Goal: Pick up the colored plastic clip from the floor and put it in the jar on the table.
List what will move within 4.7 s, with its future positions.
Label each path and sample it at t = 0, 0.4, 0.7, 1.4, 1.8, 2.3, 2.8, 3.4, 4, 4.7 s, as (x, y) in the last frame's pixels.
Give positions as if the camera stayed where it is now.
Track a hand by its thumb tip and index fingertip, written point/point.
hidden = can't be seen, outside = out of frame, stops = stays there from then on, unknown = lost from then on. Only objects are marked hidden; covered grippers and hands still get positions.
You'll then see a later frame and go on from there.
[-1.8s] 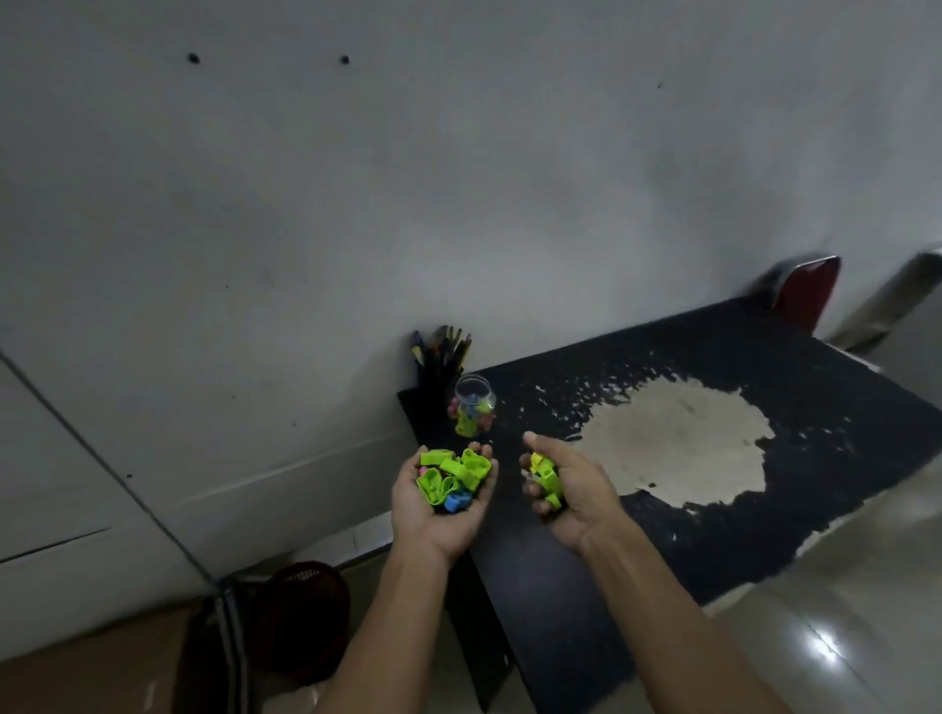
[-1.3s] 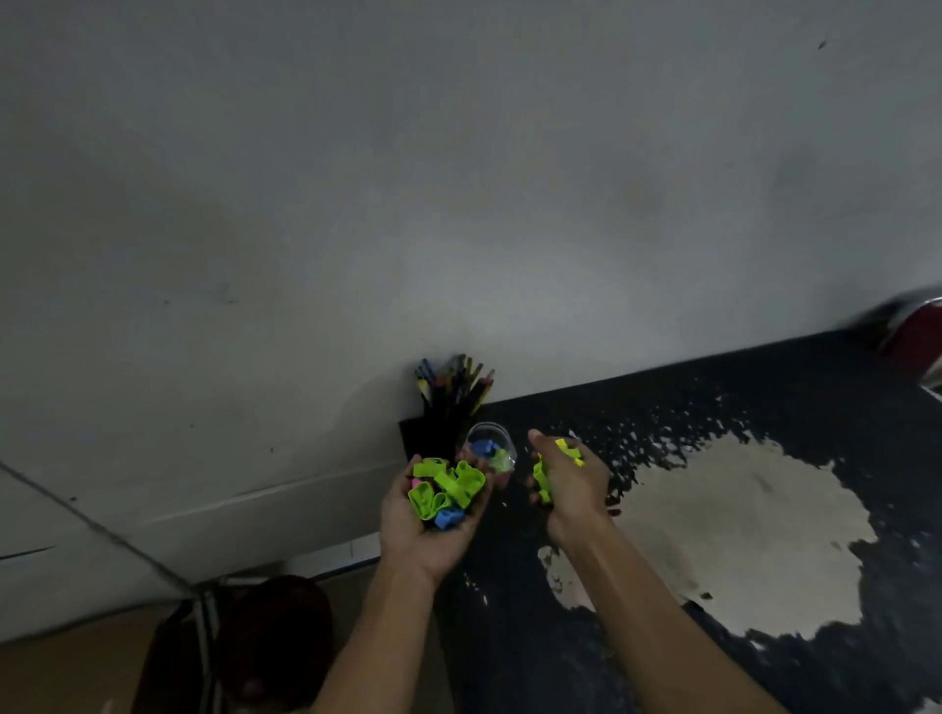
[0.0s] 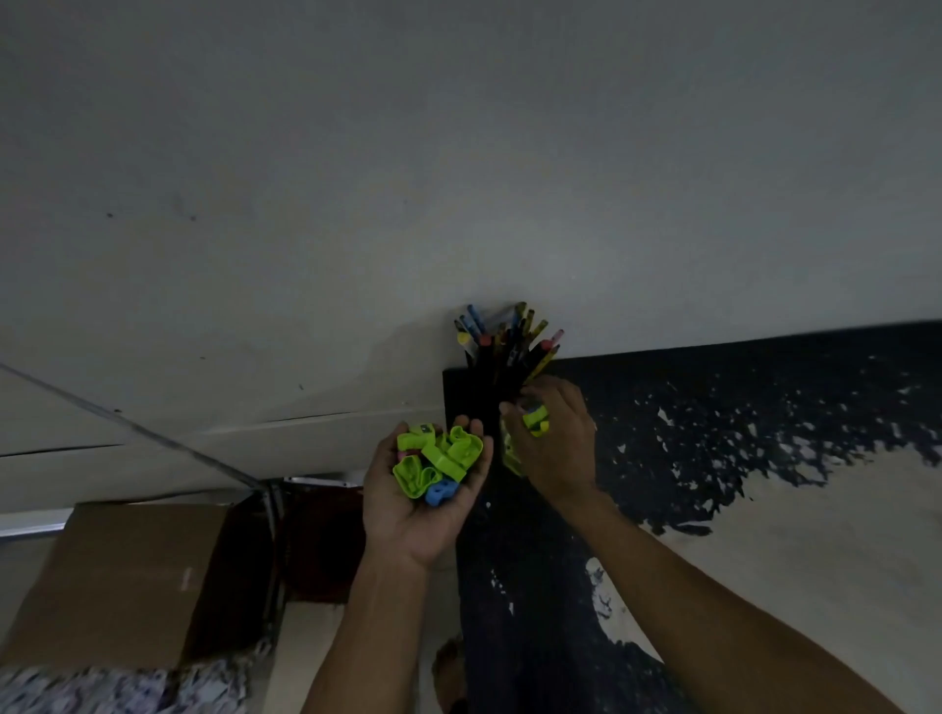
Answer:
bunch of green, blue and pink plastic clips: (436, 462) (446, 452) (478, 438) (521, 428) (503, 417) (470, 422) (449, 426) (481, 412) (502, 424) (461, 424)
small bunch of green and yellow plastic clips: (536, 421) (545, 439) (545, 439) (545, 439) (545, 439) (545, 439) hidden hidden hidden hidden
left hand: (414, 421)/(449, 412) (426, 410)/(463, 403) (465, 395)/(500, 386) (521, 391)/(557, 395) (493, 383)/(534, 385) (453, 385)/(483, 384) (431, 389)/(457, 394) (471, 375)/(502, 369) (499, 381)/(542, 375) (455, 389)/(484, 383)
right hand: (508, 403)/(523, 400) (506, 408)/(527, 396) (517, 421)/(529, 401) (524, 456)/(505, 414) (518, 438)/(515, 408) (565, 431)/(554, 420) (545, 425)/(530, 402) (511, 425)/(513, 386) (528, 436)/(522, 393) (558, 404)/(549, 398)

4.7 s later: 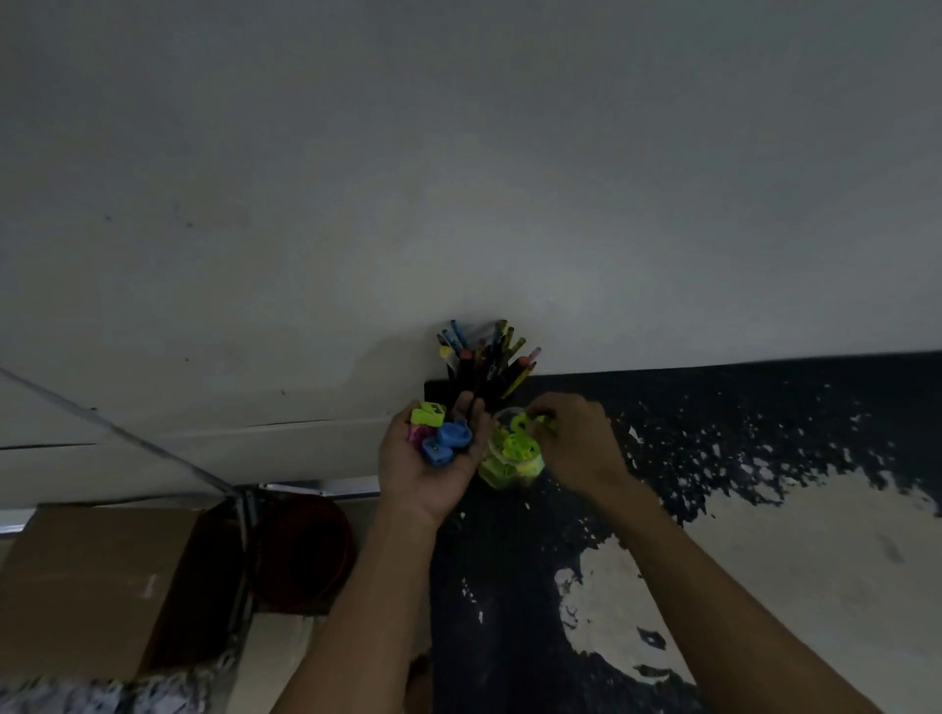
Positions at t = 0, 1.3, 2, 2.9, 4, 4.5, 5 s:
bunch of green, blue and pink plastic clips: (439, 434) (487, 437) (534, 440) (534, 439) (518, 435) stops
left hand: (434, 400)/(462, 395) (499, 399)/(491, 414) (544, 422)/(530, 411) (566, 432)/(531, 426) (509, 463)/(503, 439) (493, 467)/(489, 427) (442, 504)/(438, 464)
right hand: (532, 419)/(524, 412) (521, 446)/(529, 412) (518, 469)/(530, 421) (532, 472)/(535, 422) (522, 478)/(523, 446) (522, 485)/(530, 434) (482, 527)/(506, 467)

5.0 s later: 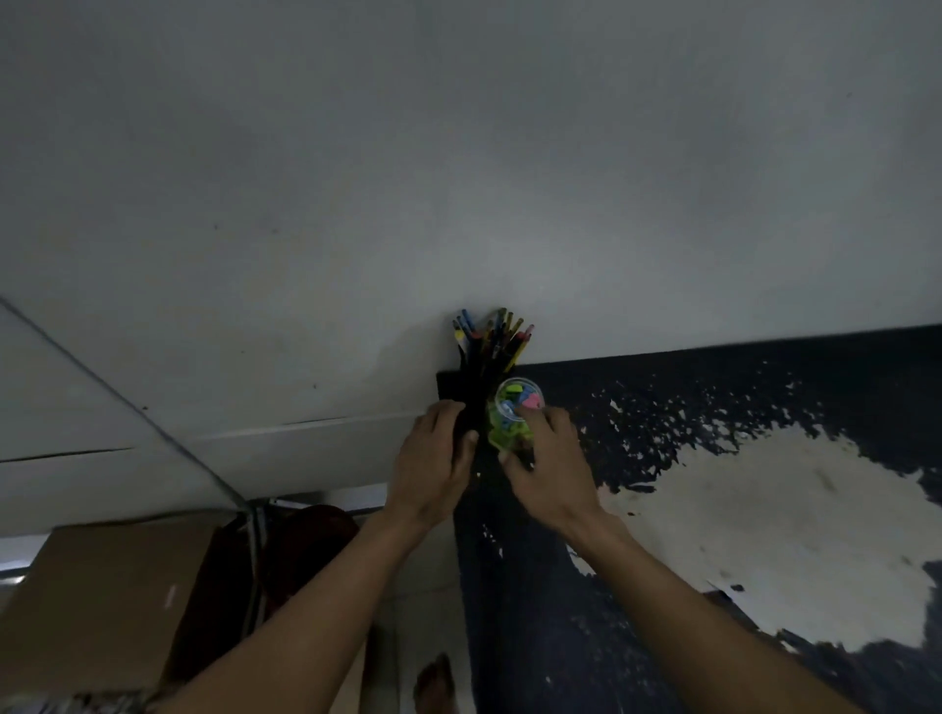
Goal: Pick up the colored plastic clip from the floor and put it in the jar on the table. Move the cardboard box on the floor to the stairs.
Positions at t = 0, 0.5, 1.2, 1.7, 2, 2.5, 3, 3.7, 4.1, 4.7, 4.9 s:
large brown cardboard box: (110, 607) (110, 607) (110, 607) (110, 607) (110, 607) (110, 607) (110, 607) (110, 607) (112, 603) (133, 604) (121, 607)
left hand: (472, 430)/(465, 407) (398, 621)/(382, 575) outside outside outside outside outside outside (2, 648)/outside (50, 615)/(21, 599) (25, 618)/(13, 603)
right hand: (503, 450)/(518, 406) (426, 628)/(430, 553) outside outside outside outside outside outside (104, 646)/(147, 609) (114, 630)/(160, 608) (98, 636)/(153, 611)

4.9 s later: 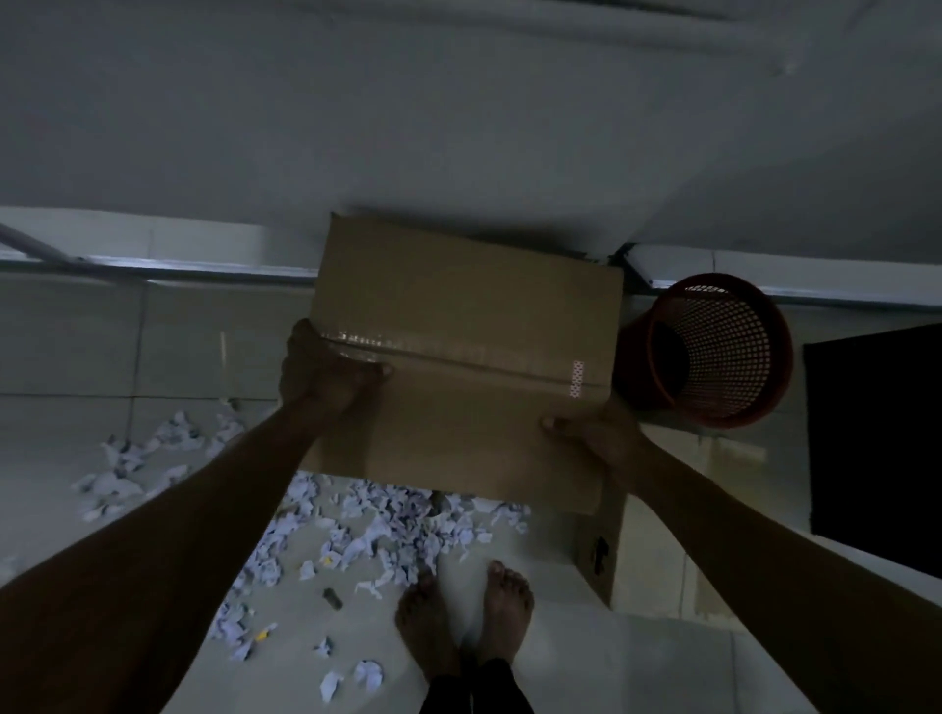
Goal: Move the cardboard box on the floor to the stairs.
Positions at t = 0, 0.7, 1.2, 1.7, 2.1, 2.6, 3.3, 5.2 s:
large brown cardboard box: (462, 365) (446, 452) hidden hidden hidden hidden hidden outside
right hand: (533, 420)/(559, 389) outside unknown

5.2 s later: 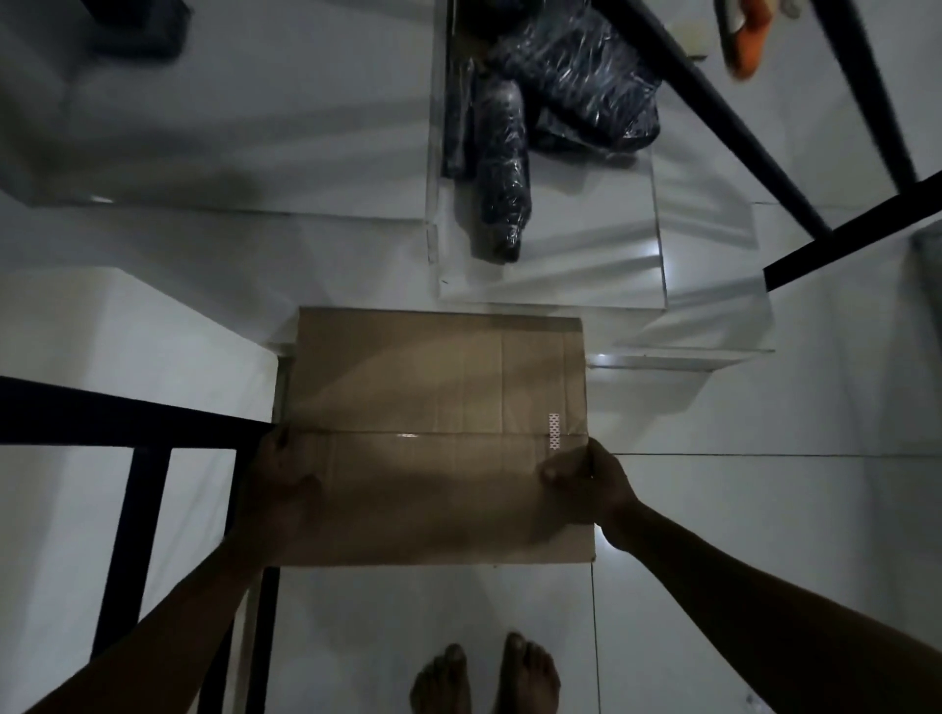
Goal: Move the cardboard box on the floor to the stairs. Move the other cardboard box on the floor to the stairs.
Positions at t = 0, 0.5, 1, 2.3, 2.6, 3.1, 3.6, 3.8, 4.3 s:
left hand: (320, 476)/(294, 427) (319, 478)/(282, 427) (430, 554)/(309, 461) unknown
right hand: (536, 471)/(555, 442) (534, 472)/(564, 434) (662, 532)/(712, 450) unknown

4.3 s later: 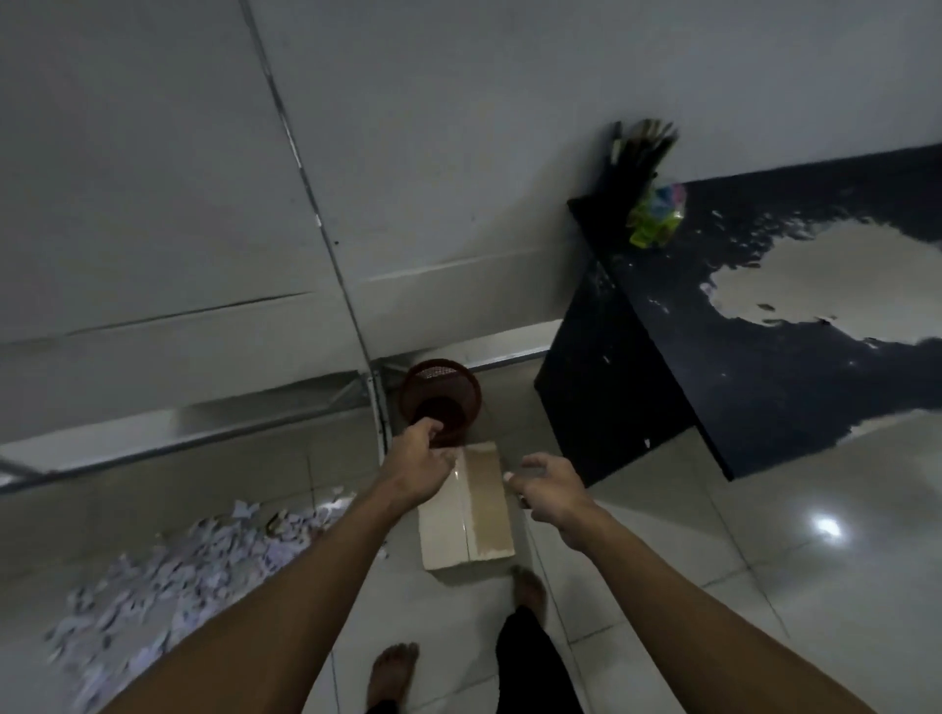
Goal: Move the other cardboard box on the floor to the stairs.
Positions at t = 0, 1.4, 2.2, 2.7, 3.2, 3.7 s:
small cream cardboard box with tan stripe: (465, 508) (462, 509) (459, 510) (437, 496) (299, 586) outside
left hand: (451, 453)/(440, 421) (436, 493)/(408, 492) (431, 491)/(427, 488) (393, 480)/(374, 477) (200, 642)/(170, 643) outside
right hand: (505, 473)/(520, 458) (470, 479)/(501, 463) (466, 472)/(492, 466) (445, 440)/(468, 426) (292, 490)/(304, 438) outside

